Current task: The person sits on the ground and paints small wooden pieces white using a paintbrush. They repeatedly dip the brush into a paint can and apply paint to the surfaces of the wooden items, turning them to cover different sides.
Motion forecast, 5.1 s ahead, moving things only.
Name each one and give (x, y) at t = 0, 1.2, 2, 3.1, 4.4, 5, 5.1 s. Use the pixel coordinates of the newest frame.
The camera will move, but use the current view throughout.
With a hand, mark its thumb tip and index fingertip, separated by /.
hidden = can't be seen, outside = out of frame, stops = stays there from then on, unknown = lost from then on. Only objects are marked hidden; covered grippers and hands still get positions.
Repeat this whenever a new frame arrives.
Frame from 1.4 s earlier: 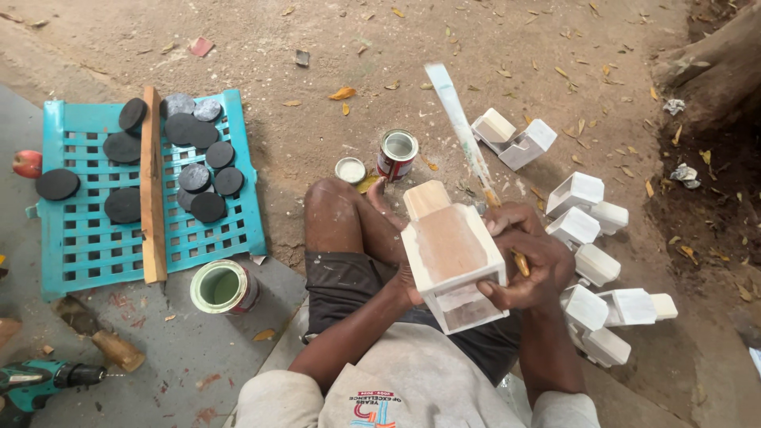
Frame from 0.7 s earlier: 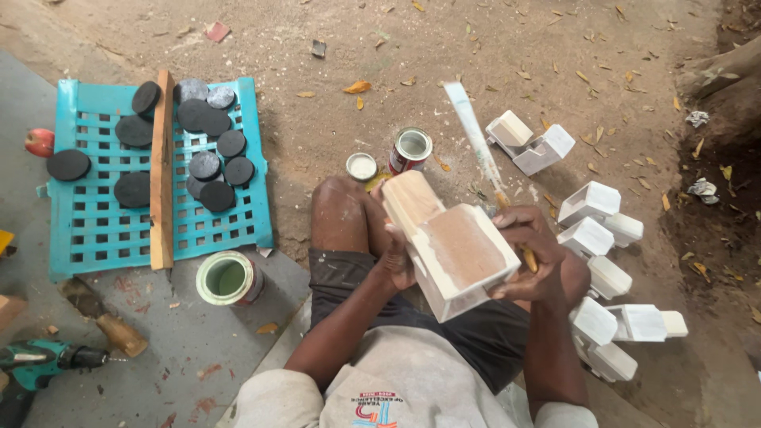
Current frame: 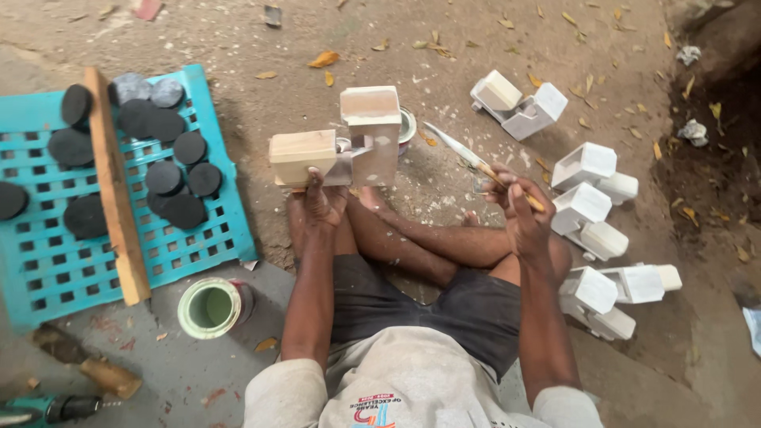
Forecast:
paintbrush with yellow handle: (484, 168) (411, 119) (411, 123) (436, 135) (448, 179) (450, 175) (446, 170)
left hand: (316, 173)/(319, 148) (316, 181)/(320, 158) (324, 178)/(323, 154) (315, 180)/(318, 158) (322, 169)/(330, 158) stops
right hand: (516, 188)/(504, 179) (401, 113)/(409, 117) (402, 125)/(406, 123) (451, 124)/(452, 131) (494, 206)/(500, 201) (493, 203)/(497, 198) (490, 195)/(495, 190)

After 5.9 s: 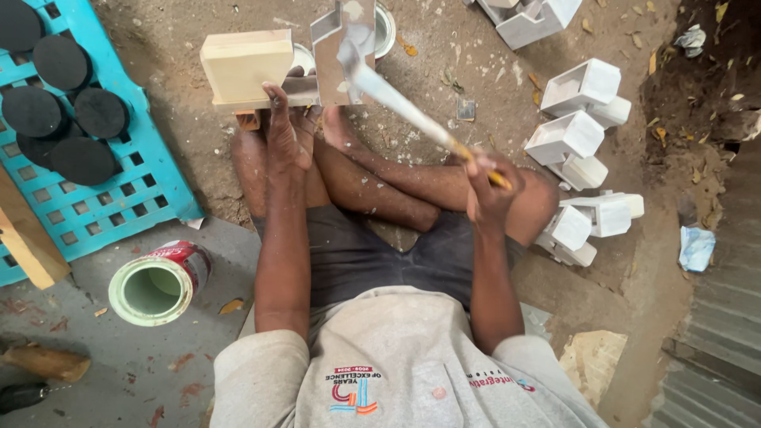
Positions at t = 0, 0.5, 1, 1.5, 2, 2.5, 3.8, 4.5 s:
wooden toy truck: (291, 69) (292, 68) (293, 68) (291, 68) (293, 68) (299, 66) (329, 74) (336, 73)
paintbrush with yellow handle: (426, 124) (435, 126) (439, 131) (431, 152) (425, 142) (426, 142) (449, 93) (506, 36)
left hand: (272, 93)/(289, 73) (271, 92)/(287, 73) (272, 95)/(288, 73) (267, 90)/(290, 73) (278, 94)/(286, 72) (282, 92)/(291, 75) (313, 92)/(313, 79) (319, 93)/(303, 74)
right hand: (470, 167)/(477, 162) (479, 167)/(487, 163) (479, 175)/(486, 171) (467, 188)/(474, 186) (470, 177)/(479, 173) (473, 170)/(484, 164) (495, 90)/(505, 78) (558, 31)/(580, 12)

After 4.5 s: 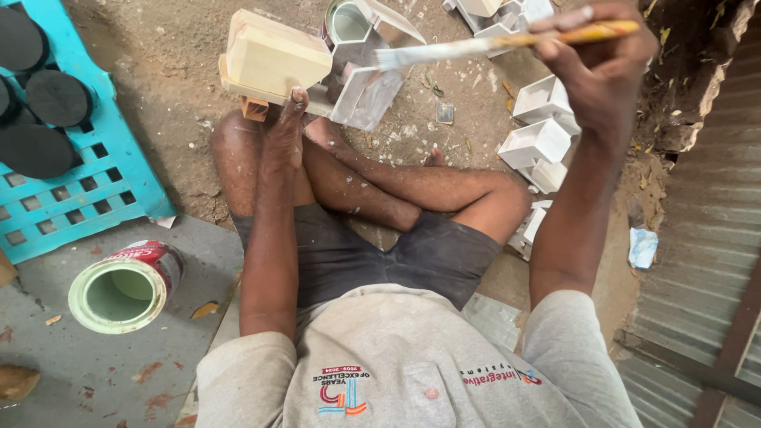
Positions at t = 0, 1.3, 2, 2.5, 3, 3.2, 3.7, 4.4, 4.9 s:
wooden toy truck: (321, 69) (316, 73) (311, 71) (307, 70) (300, 72) (298, 68) (271, 63) (279, 67) (283, 65)
paintbrush with yellow handle: (499, 44) (464, 78) (526, 70) (444, 121) (426, 138) (440, 164) (423, 57) (379, 41) (377, 36)
left hand: (304, 89)/(285, 68) (294, 90)/(295, 77) (282, 89)/(284, 75) (272, 85)/(278, 73) (265, 86)/(279, 73) (269, 89)/(271, 70) (250, 110)/(251, 65) (253, 106)/(259, 71) (259, 102)/(256, 72)
right hand: (548, 43)/(568, 26) (505, 76)/(517, 61) (575, 77)/(595, 66) (471, 175)/(478, 183) (442, 200)/(445, 195) (462, 221)/(466, 217) (445, 68)/(451, 61) (365, 44)/(367, 36) (366, 34)/(367, 28)

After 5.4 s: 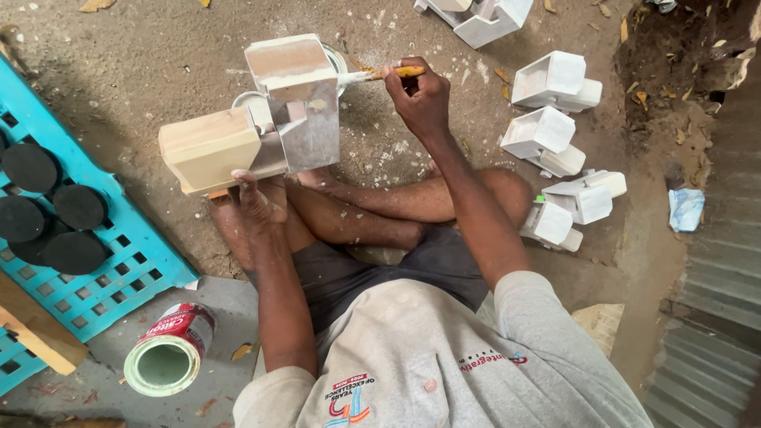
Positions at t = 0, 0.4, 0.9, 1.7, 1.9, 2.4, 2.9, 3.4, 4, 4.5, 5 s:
wooden toy truck: (258, 125) (256, 121) (253, 121) (277, 165) (288, 180) (303, 197) (303, 195) (306, 204) (304, 216) (284, 209) (272, 206)
paintbrush with yellow handle: (378, 75) (390, 77) (374, 104) (448, 162) (447, 174) (489, 194) (488, 200) (499, 203) (478, 202) (471, 245) (449, 247)
left hand: (244, 172)/(231, 137) (237, 166)/(224, 134) (235, 163)/(226, 133) (253, 195)/(239, 170) (262, 215)/(262, 186) (275, 232)/(273, 202) (277, 232)/(266, 197) (285, 243)/(272, 210) (286, 258)/(272, 221) (259, 252)/(251, 211) (250, 250)/(248, 210)
right hand: (388, 71)/(395, 70) (412, 72)/(418, 74) (390, 125)/(384, 113) (495, 201)/(513, 198) (492, 208)/(506, 206) (522, 231)/(536, 230) (520, 232)/(534, 230) (534, 235)/(546, 233) (516, 236)/(527, 236) (490, 284)/(513, 292) (467, 292)/(490, 300)

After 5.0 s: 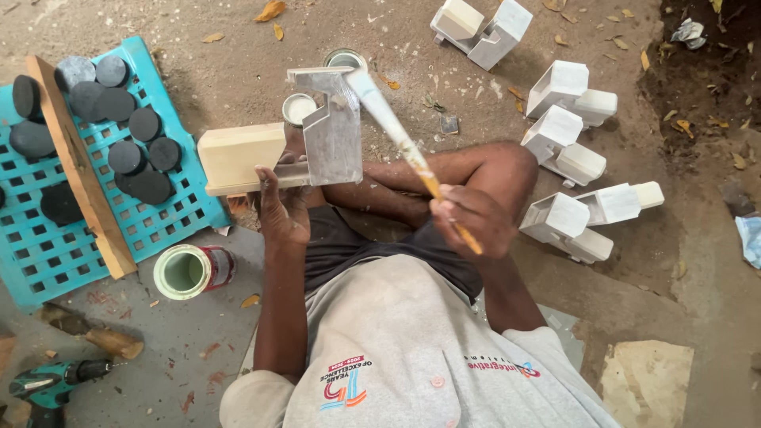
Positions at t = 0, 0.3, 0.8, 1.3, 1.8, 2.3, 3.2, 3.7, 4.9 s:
wooden toy truck: (288, 146) (285, 146) (281, 147) (271, 141) (258, 129) (249, 124) (250, 120) (251, 124) (277, 133)
paintbrush with yellow handle: (413, 157) (408, 193) (386, 190) (384, 180) (377, 191) (363, 196) (334, 201) (338, 203) (394, 156)
left hand: (262, 169)/(272, 154) (262, 171)/(264, 156) (261, 170)/(260, 157) (249, 166)/(253, 152) (241, 152)/(244, 143) (233, 149)/(238, 143) (239, 147)/(237, 139) (240, 151)/(240, 145) (256, 161)/(264, 148)
right hand: (436, 211)/(451, 209) (427, 238)/(440, 239) (411, 247)/(418, 237) (400, 242)/(413, 239) (401, 251)/(402, 236) (378, 251)/(388, 250) (356, 248)/(363, 245) (367, 253)/(374, 249) (440, 163)/(448, 163)

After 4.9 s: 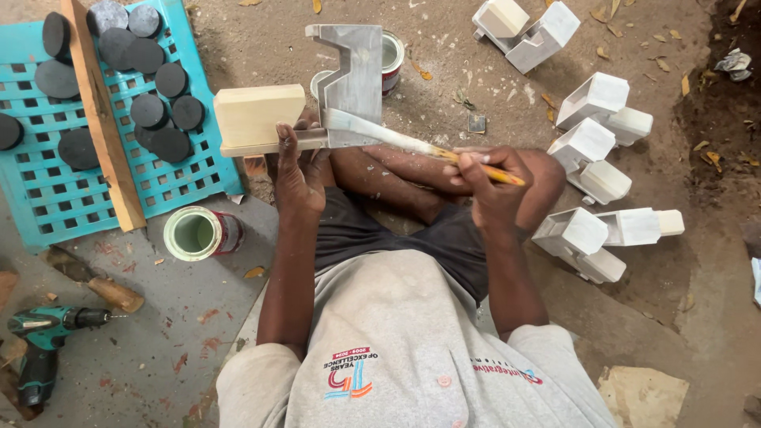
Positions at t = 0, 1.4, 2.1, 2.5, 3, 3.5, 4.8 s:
wooden toy truck: (307, 107) (331, 134) (333, 154) (341, 160) (354, 173) (352, 174) (347, 162)
paintbrush with yellow handle: (424, 147) (524, 144) (509, 84) (415, 42) (394, 54) (396, 54) (421, 66)
left hand: (283, 132)/(291, 121) (301, 149)/(299, 135) (300, 157)/(303, 143) (314, 169)/(311, 150) (324, 182)/(314, 157) (322, 183)/(316, 157) (318, 170)/(314, 147)
right hand: (471, 160)/(480, 162) (577, 149)/(581, 161) (565, 89)/(558, 89) (424, 30)/(424, 33) (381, 45)/(387, 44) (384, 46)/(393, 46) (431, 79)/(433, 68)

